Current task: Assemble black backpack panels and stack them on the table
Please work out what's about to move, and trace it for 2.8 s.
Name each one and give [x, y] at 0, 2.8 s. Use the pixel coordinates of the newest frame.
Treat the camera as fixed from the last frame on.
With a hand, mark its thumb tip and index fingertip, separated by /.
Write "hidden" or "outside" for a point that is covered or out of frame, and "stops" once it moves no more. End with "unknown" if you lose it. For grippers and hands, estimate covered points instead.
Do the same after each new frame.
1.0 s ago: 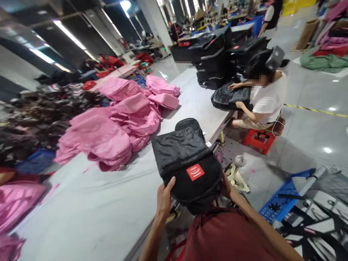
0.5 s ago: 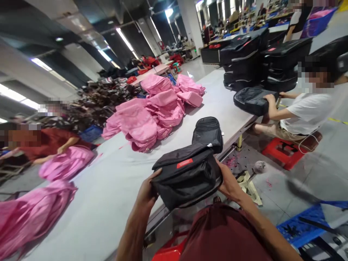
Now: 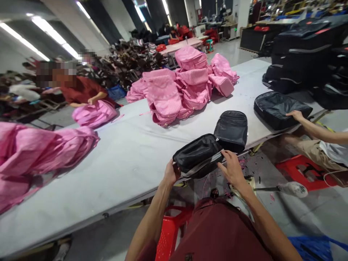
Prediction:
black backpack with white panels: [199, 156] [193, 148]
left hand: [177, 159]/[178, 162] [178, 152]/[178, 149]
right hand: [219, 161]/[222, 152] [197, 133]/[203, 134]

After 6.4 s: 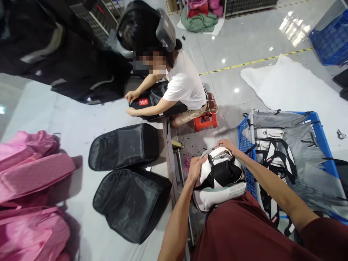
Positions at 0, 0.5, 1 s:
black backpack with white panels: [220, 178] [224, 187] [224, 189]
left hand: [209, 155]/[203, 164] [211, 172]/[209, 177] [207, 169]/[207, 176]

